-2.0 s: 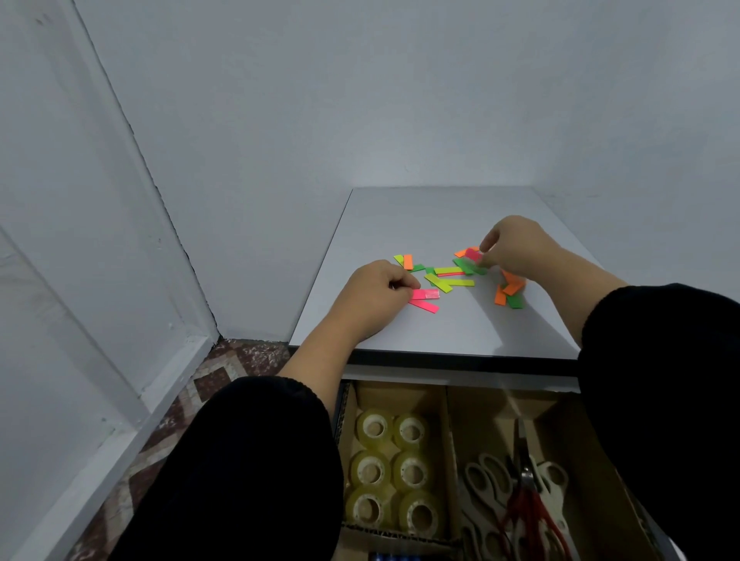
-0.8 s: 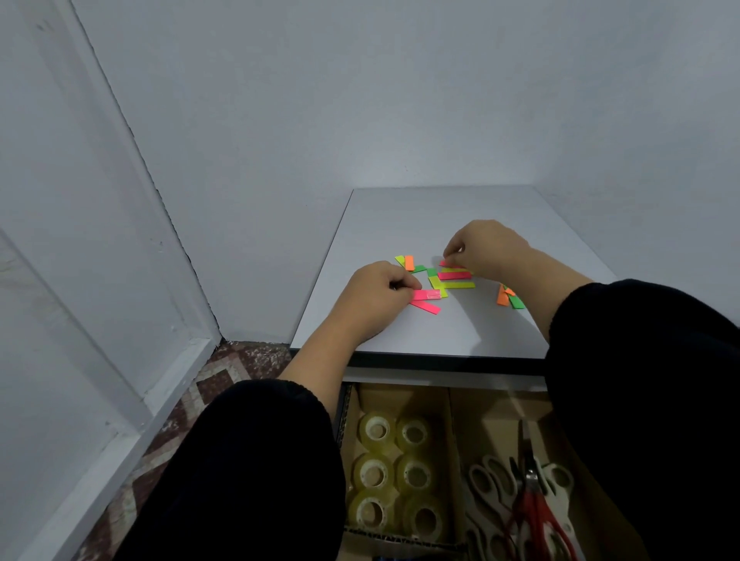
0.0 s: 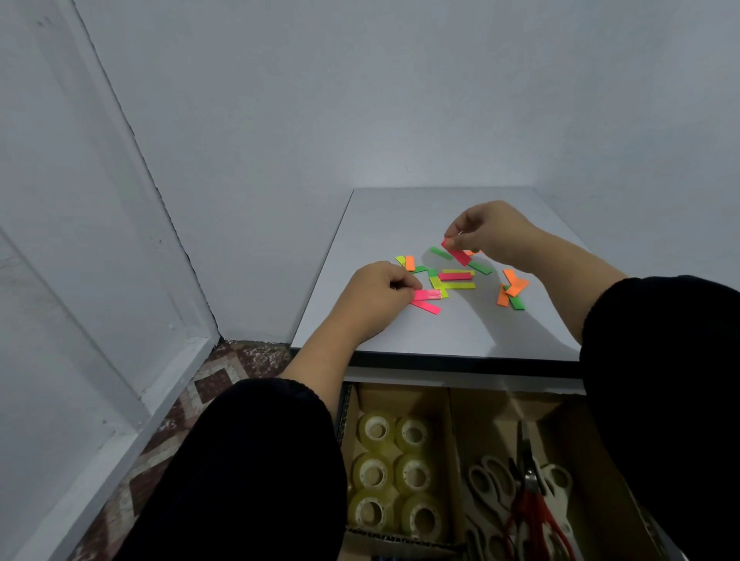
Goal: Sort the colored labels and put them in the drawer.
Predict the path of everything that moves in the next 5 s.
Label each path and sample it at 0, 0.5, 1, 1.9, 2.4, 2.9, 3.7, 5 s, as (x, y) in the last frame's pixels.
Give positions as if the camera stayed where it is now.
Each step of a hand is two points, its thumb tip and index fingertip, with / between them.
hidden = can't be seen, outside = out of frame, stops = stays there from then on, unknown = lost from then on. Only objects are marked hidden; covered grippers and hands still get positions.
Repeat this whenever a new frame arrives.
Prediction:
bunch of pink labels: (425, 298) (426, 300) (429, 307) (463, 341) (513, 537) (523, 554) outside hidden
pink label: (457, 252) (461, 261) (466, 271) (540, 382) outside outside outside hidden
pink label: (456, 276) (449, 276) (484, 288) (535, 385) outside outside hidden hidden
left hand: (410, 286)/(423, 285) (415, 291)/(422, 282) (417, 297)/(423, 290) (446, 348)/(453, 336) (496, 543)/(507, 530) (501, 553)/(514, 538) outside outside
right hand: (445, 245)/(447, 241) (452, 278)/(452, 272) (462, 277)/(463, 261) (518, 366)/(520, 367) outside outside outside outside

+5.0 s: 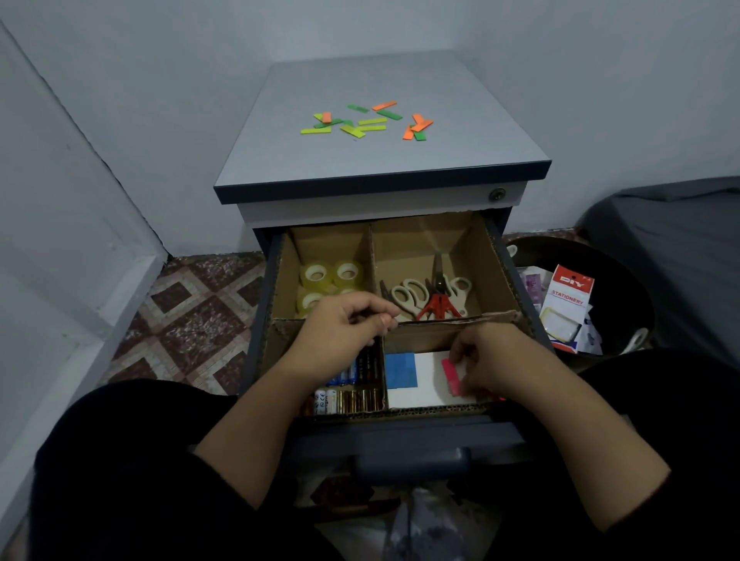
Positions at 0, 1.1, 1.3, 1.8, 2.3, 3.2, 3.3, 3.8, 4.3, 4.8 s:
left hand: (387, 316)/(402, 310) (389, 317)/(403, 312) (388, 318)/(403, 312) (389, 317)/(403, 312) (389, 318)/(403, 312) (391, 318)/(403, 312) (391, 318)/(403, 312) (390, 318)/(402, 313) (390, 318)/(402, 314) (420, 362)/(432, 358)
right hand: (457, 391)/(448, 366) (422, 382)/(413, 354) (452, 368)/(449, 356) (477, 366)/(484, 367) (456, 373)/(448, 360) (435, 379)/(416, 352) (434, 378)/(415, 351) (483, 362)/(487, 363) (468, 365)/(472, 371) (459, 376)/(440, 362)

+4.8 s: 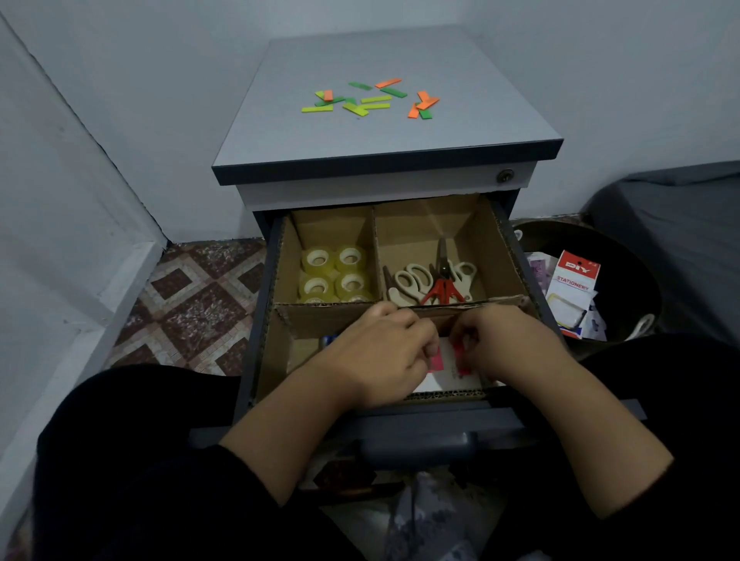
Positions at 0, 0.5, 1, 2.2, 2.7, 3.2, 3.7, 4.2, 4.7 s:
left hand: (426, 347)/(437, 343) (430, 349)/(438, 344) (427, 349)/(437, 345) (394, 309)/(411, 310) stops
right hand: (464, 361)/(445, 348) (459, 354)/(441, 342) (451, 353)/(433, 336) (488, 346)/(493, 353) (457, 348)/(454, 361) (452, 360)/(436, 335) (487, 342)/(489, 340) (481, 349)/(484, 352) (449, 347)/(444, 360)

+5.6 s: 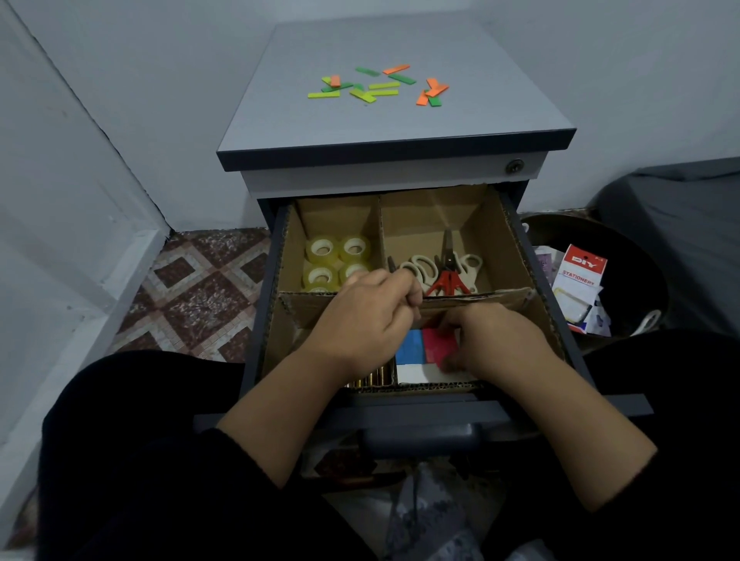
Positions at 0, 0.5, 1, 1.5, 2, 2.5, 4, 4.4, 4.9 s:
orange label: (437, 90) (437, 90) (437, 90) (437, 90) (437, 90) (437, 90) (437, 90) (437, 90) (424, 63)
left hand: (404, 299)/(416, 305) (405, 301)/(417, 307) (402, 303)/(417, 302) (437, 351)/(438, 347) (435, 346)/(435, 347) (421, 332)/(433, 337) (395, 227)/(415, 208) (348, 112)/(357, 97) (348, 87)/(354, 86)
right hand: (440, 364)/(432, 325) (441, 357)/(425, 322) (459, 354)/(438, 319) (453, 348)/(436, 326) (453, 347)/(436, 324) (458, 350)/(439, 324) (435, 216)/(430, 219) (445, 96)/(438, 109) (432, 83)/(435, 95)

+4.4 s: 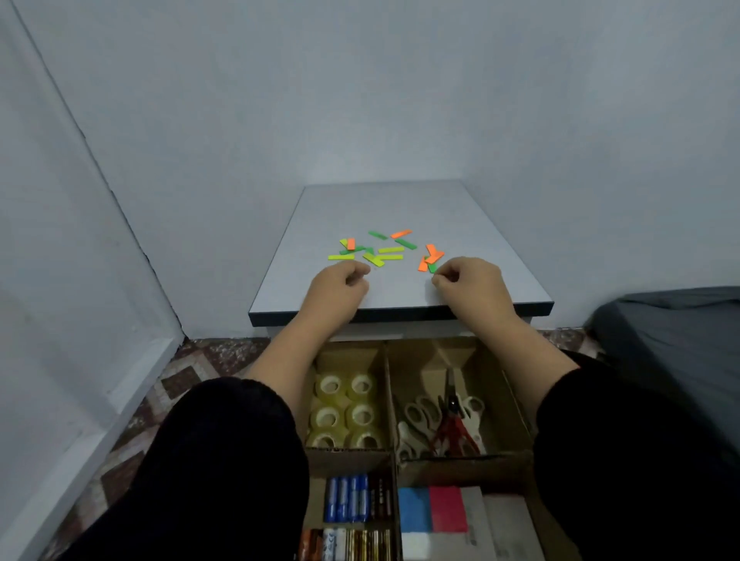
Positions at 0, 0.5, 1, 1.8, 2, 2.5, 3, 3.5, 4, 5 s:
orange label: (350, 244) (350, 244) (350, 244) (354, 239) (387, 242) (392, 263) stops
orange label: (401, 234) (401, 234) (401, 234) (401, 234) (401, 234) (401, 234) (404, 232) (395, 254) stops
orange label: (435, 257) (423, 242) (410, 225) (391, 253) stops
orange label: (431, 250) (420, 245) (417, 229) (416, 263) stops
left hand: (361, 281)/(368, 268) (361, 254)/(366, 251) (333, 240)/(338, 249) (344, 237)/(345, 243) (377, 239)/(378, 241) (372, 234)/(380, 229) (397, 223)/(387, 225) (390, 253)/(393, 248) (386, 269)/(385, 259) (388, 254)/(391, 253)
right hand: (441, 273)/(436, 280) (430, 251)/(433, 260) (419, 226)/(418, 230) (437, 244)/(426, 240) (439, 250)/(424, 240) (438, 243)/(426, 237) (449, 236)/(432, 230) stops

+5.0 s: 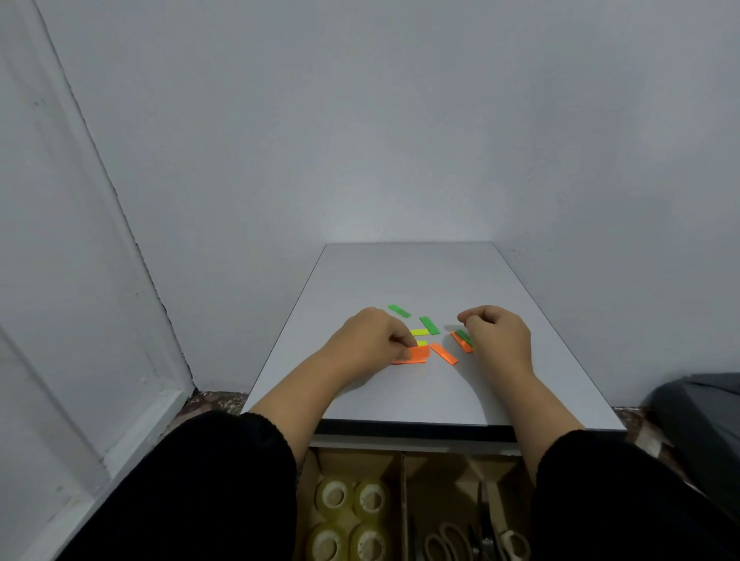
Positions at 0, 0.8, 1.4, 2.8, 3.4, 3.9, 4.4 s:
orange label: (415, 354) (385, 332) (386, 333) (397, 345) outside outside outside
orange label: (416, 350) (385, 330) (386, 331) (397, 345) outside outside outside
orange label: (412, 360) (386, 335) (384, 337) (391, 362) outside outside outside
orange label: (444, 354) (444, 354) (444, 354) (454, 372) outside outside hidden
orange label: (461, 342) (453, 338) (446, 354) (454, 373) outside outside hidden
green label: (464, 337) (458, 333) (433, 340) (426, 352) stops
left hand: (410, 345)/(413, 341) (384, 341)/(383, 338) (384, 340)/(384, 339) (396, 353)/(392, 350) outside outside outside
right hand: (478, 322)/(459, 317) (474, 330)/(472, 327) (439, 325)/(433, 330) (452, 368)/(458, 362) outside outside outside

